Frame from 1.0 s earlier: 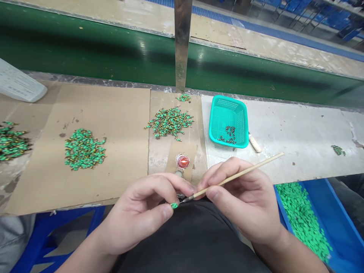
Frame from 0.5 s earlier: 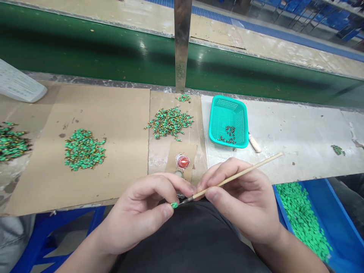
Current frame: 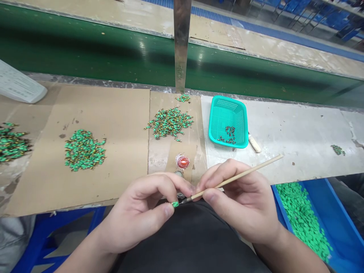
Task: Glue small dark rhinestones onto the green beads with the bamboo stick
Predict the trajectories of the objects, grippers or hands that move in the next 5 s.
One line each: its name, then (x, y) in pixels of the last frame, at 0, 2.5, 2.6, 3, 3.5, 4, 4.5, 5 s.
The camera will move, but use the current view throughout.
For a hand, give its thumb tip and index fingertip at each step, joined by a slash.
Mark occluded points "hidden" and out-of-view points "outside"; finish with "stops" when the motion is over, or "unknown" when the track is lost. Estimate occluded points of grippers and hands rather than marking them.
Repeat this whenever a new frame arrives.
bamboo stick with dark tip: (231, 180) (220, 132) (224, 132) (233, 190) (227, 198) (222, 198) (220, 189) (230, 196)
small green bead: (175, 204) hidden (168, 171) (183, 197) (187, 203) (188, 201) (187, 191) (189, 192)
small dark rhinestone: hidden hidden hidden (199, 189) (192, 201) (191, 199) (190, 190) (193, 191)
right hand: (199, 197)/(207, 194) (213, 137)/(216, 134) (215, 134)/(219, 134) (200, 193)/(202, 200) (193, 201)/(196, 210) (200, 192)/(200, 211) (197, 188)/(195, 204) (196, 193)/(195, 195)

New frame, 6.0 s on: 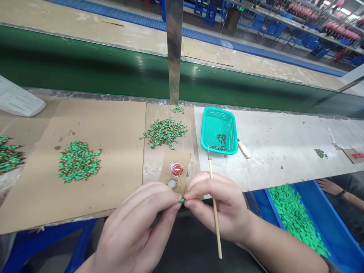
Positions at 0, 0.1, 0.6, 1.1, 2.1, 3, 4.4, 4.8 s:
bamboo stick with dark tip: (214, 203) (215, 204) (214, 206) (223, 181) (238, 191) (203, 157) (215, 177) (216, 179)
small green bead: hidden hidden hidden hidden hidden (152, 183) (170, 195) (170, 195)
left hand: (168, 202)/(181, 207) (169, 203)/(181, 207) (169, 201)/(182, 212) (168, 148)/(167, 153) (112, 147)/(107, 142) (158, 187)/(151, 189) (174, 190)/(169, 200) (173, 190)/(170, 201)
right hand: (183, 203)/(185, 206) (183, 204)/(185, 207) (184, 204)/(184, 207) (203, 170)/(201, 174) (222, 176)/(213, 181) (192, 158)/(195, 162) (194, 182)/(199, 184) (190, 187)/(194, 187)

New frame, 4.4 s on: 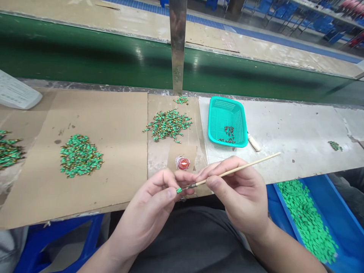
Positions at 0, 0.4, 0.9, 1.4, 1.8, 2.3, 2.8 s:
right hand: (206, 177)/(211, 179) (201, 182)/(206, 182) stops

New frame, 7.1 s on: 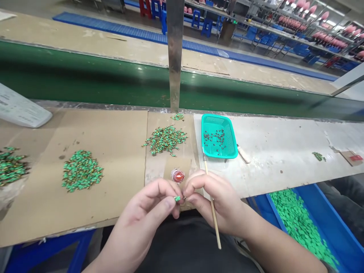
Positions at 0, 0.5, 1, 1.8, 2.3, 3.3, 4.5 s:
bamboo stick with dark tip: (212, 202) (210, 203) (208, 204) (215, 212) (214, 217) (233, 223) (241, 190)
small green bead: (177, 199) (178, 201) (178, 202) (180, 209) (180, 211) (178, 205) hidden
small dark rhinestone: (184, 199) (181, 200) (181, 202) (184, 209) (183, 211) hidden hidden
left hand: (176, 194)/(174, 210) (179, 196)/(176, 214) (179, 196)/(179, 212) (178, 203)/(179, 222) (178, 205)/(180, 224) (172, 202)/(174, 212) (99, 162)/(93, 159)
right hand: (184, 197)/(185, 202) (182, 198)/(183, 205) (184, 202)/(179, 207) (183, 209)/(182, 216) (187, 212)/(183, 224) (202, 209)/(198, 213) (231, 180)/(217, 185)

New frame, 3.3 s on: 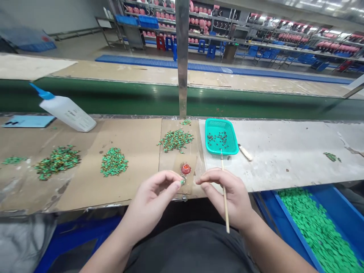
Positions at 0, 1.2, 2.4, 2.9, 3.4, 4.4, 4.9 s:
bamboo stick with dark tip: (225, 192) (235, 172) (228, 180) (223, 172) (217, 165) (209, 159) (208, 158)
small green bead: hidden hidden (154, 178) (162, 182) (168, 180) (171, 176) (169, 177)
left hand: (179, 178)/(180, 187) (124, 158)/(119, 156) (152, 175)/(153, 172) (163, 181)/(163, 181) (169, 180)/(166, 185) (176, 180)/(168, 177) (173, 181)/(167, 181)
right hand: (201, 182)/(197, 184) (226, 164)/(216, 172) (216, 172)/(212, 176) unknown

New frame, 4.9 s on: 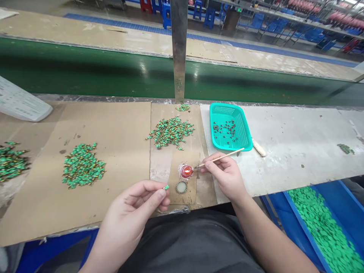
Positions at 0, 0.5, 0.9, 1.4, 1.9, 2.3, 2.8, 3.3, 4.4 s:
bamboo stick with dark tip: (218, 159) (216, 159) (216, 161) (225, 168) (220, 158) (223, 173) (221, 178) (221, 179) (227, 180)
small green bead: (167, 187) (166, 187) (165, 189) (173, 185) (163, 185) (172, 193) (174, 198) (175, 199) (175, 209)
left hand: (172, 194)/(164, 192) (170, 189)/(164, 195) (169, 186)/(165, 196) (178, 183)/(169, 194) (171, 185)/(159, 195) (181, 190)/(171, 199) (180, 194)/(172, 204) (178, 195)/(172, 206) (179, 206)/(173, 213)
right hand: (204, 160)/(205, 165) (200, 161)/(203, 166) (199, 165)/(202, 166) (207, 173)/(210, 172) (200, 164)/(205, 166) (202, 179)/(207, 180) (196, 189)/(198, 188) (195, 190)/(195, 191) (194, 198)/(196, 199)

